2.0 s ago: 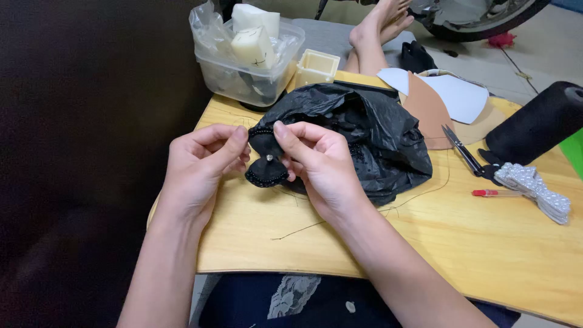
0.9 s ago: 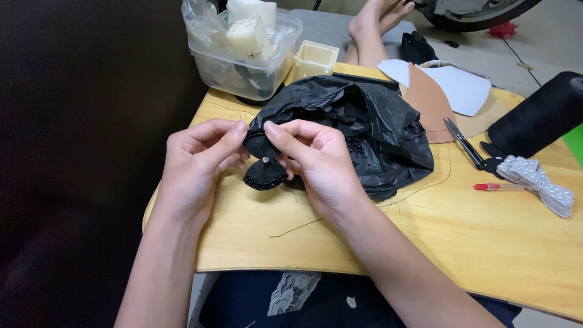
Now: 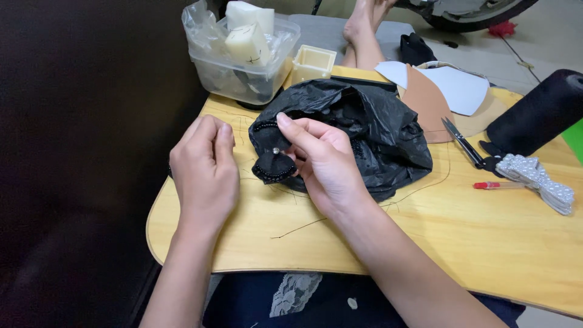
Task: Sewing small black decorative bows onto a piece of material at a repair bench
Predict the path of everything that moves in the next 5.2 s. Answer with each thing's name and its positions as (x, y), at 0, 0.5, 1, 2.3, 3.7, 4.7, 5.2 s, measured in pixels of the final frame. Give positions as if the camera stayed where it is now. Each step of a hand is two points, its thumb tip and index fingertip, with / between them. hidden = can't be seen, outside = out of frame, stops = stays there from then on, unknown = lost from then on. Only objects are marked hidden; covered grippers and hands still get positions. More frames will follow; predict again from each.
small black bow with beaded edges: (273, 151) (271, 152) (261, 159) (258, 155) (262, 153) (235, 138) (204, 159)
left hand: (221, 122)/(231, 145) (229, 140)/(227, 133) (246, 123)/(253, 137) (250, 122)/(259, 136) (255, 136)/(256, 134) (225, 130)/(223, 128) (185, 122)/(155, 124)
right hand: (278, 118)/(275, 131) (276, 121)/(273, 133) (263, 128)/(266, 135) (268, 126)/(262, 140) (272, 125)/(266, 140) (273, 118)/(270, 121) (349, 107)/(347, 112)

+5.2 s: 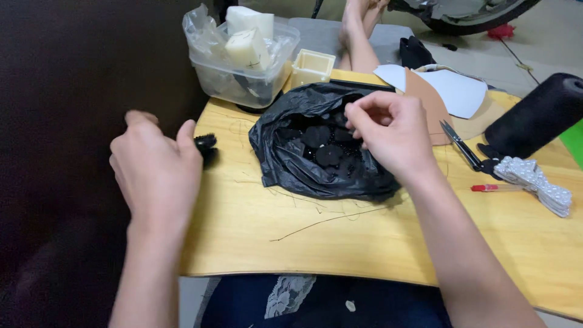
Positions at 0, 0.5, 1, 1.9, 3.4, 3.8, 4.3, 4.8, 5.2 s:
black flower-shaped fabric pieces: (324, 146) (344, 127) (368, 105) (212, 142) (281, 145) (273, 181) (273, 185) (292, 134) (240, 154)
left hand: (185, 124)/(155, 126) (318, 109)/(319, 111) (354, 112)/(361, 97) (178, 131)/(196, 152) (163, 168)/(155, 164) (295, 178)/(280, 148) (201, 147)/(204, 150) (151, 200)/(162, 190) (143, 221)/(152, 196)
right hand: (348, 109)/(346, 113) (328, 168)/(329, 151) (366, 111)/(362, 121) (259, 169)/(260, 167) (296, 137)/(295, 151) (274, 162)/(272, 173) (274, 165)/(279, 179) (298, 138)/(295, 142) (244, 138)/(246, 118)

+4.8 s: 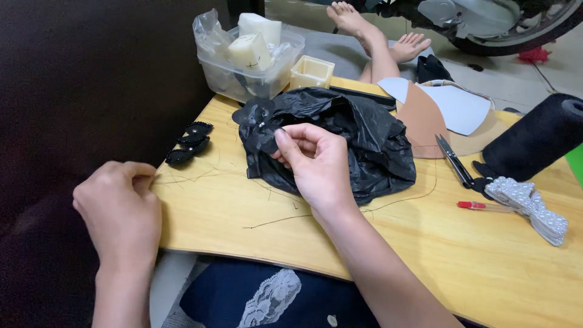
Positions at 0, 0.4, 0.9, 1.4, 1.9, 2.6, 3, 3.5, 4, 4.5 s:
black flower-shaped fabric pieces: (259, 125) (214, 140) (219, 138) (219, 138) (219, 138) (219, 138) (219, 138) (219, 138) (219, 138) hidden
large black bow with rhinestone center: hidden hidden hidden hidden (345, 131) (336, 124) (285, 158) (208, 162) (220, 163) (231, 147)
left hand: (143, 178)/(153, 170) (130, 194)/(142, 173) (141, 192)/(139, 202) (178, 180)/(178, 172) (182, 173)/(176, 168) (299, 115)/(287, 107) (271, 113)/(270, 133) (155, 136)/(191, 145) (194, 178)/(198, 164) (178, 175)/(180, 166)
right hand: (277, 134)/(274, 138) (226, 129)/(236, 113) (318, 139)/(312, 145) (341, 137)/(346, 120) (339, 136)/(341, 127) (341, 112)/(337, 110) (277, 150)/(273, 159) (199, 147)/(196, 165) (207, 151)/(216, 162) (228, 132)/(230, 141)

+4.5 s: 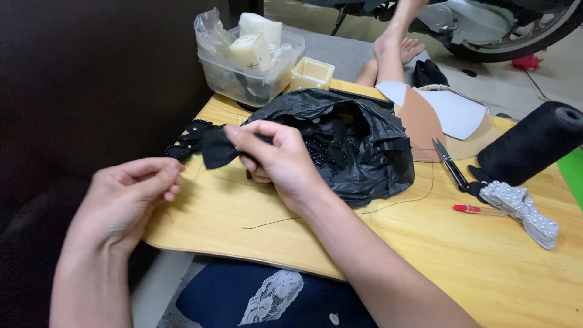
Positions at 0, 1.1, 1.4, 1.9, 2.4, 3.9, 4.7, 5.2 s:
large black bow with rhinestone center: (233, 147) (240, 144) (237, 143) (225, 147) (222, 151) (228, 148) (233, 142) (218, 162)
left hand: (178, 173)/(180, 164) (176, 148)/(183, 155) (178, 133)/(196, 131) (182, 157)/(192, 170) (189, 167)/(198, 169) (167, 146)/(173, 155) (206, 163)/(209, 172) (199, 143)/(209, 177)
right hand: (230, 131)/(232, 140) (235, 126)/(240, 141) (237, 122)/(234, 138) (226, 130)/(228, 143) (222, 136)/(219, 147) (225, 134)/(227, 146) (234, 122)/(238, 140) (216, 143)/(216, 153)

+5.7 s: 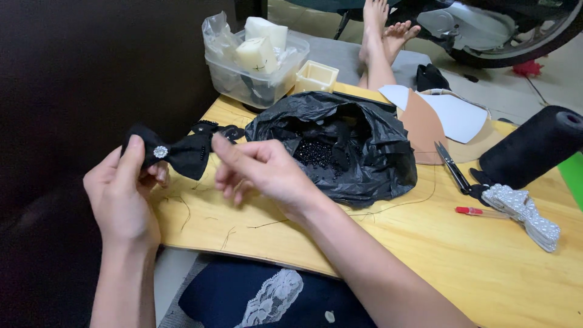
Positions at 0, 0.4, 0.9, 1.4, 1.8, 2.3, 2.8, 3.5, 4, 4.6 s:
large black bow with rhinestone center: (163, 152) (167, 156) (165, 157) (264, 126) (290, 133) (253, 130) (199, 147) (155, 139) (205, 135) (214, 135)
left hand: (139, 138)/(143, 171) (143, 142)/(151, 173) (137, 142)/(152, 166) (240, 110)/(251, 147) (271, 120)/(283, 149) (232, 120)/(248, 145) (172, 134)/(194, 155) (168, 130)/(176, 146) (207, 139)/(210, 148) (224, 143)/(226, 154)
right hand: (215, 145)/(218, 181) (236, 133)/(234, 156) (211, 154)/(203, 176) (320, 126)/(316, 142) (322, 128)/(321, 138) (340, 128)/(341, 138) (221, 154)/(223, 165) (210, 202)/(207, 205) (221, 159)/(222, 170) (233, 145)/(235, 169)

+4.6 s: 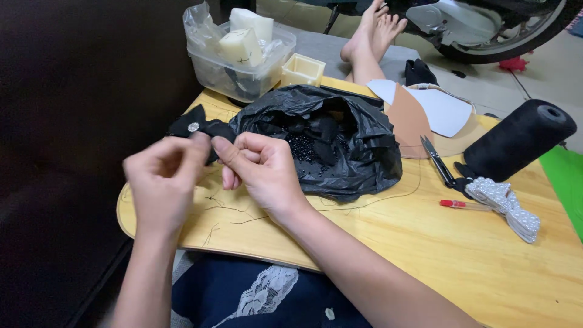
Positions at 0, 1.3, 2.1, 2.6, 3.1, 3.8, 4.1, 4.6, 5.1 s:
large black bow with rhinestone center: (195, 128) (176, 126) (176, 128) (161, 130) (177, 135) (171, 127) (179, 126) (182, 128) (176, 127)
left hand: (206, 137)/(208, 148) (182, 132)/(188, 155) (178, 133)/(186, 162) (158, 137)/(165, 166) (174, 141)/(163, 179) (168, 131)/(179, 160) (178, 132)/(188, 159) (183, 135)/(193, 163) (175, 135)/(186, 162)
right hand: (214, 140)/(217, 163) (217, 138)/(210, 139) (223, 135)/(219, 139) (195, 171)/(227, 200) (203, 156)/(211, 165) (252, 129)/(246, 140) (227, 132)/(213, 146) (215, 144)/(219, 144) (242, 122)/(239, 128)

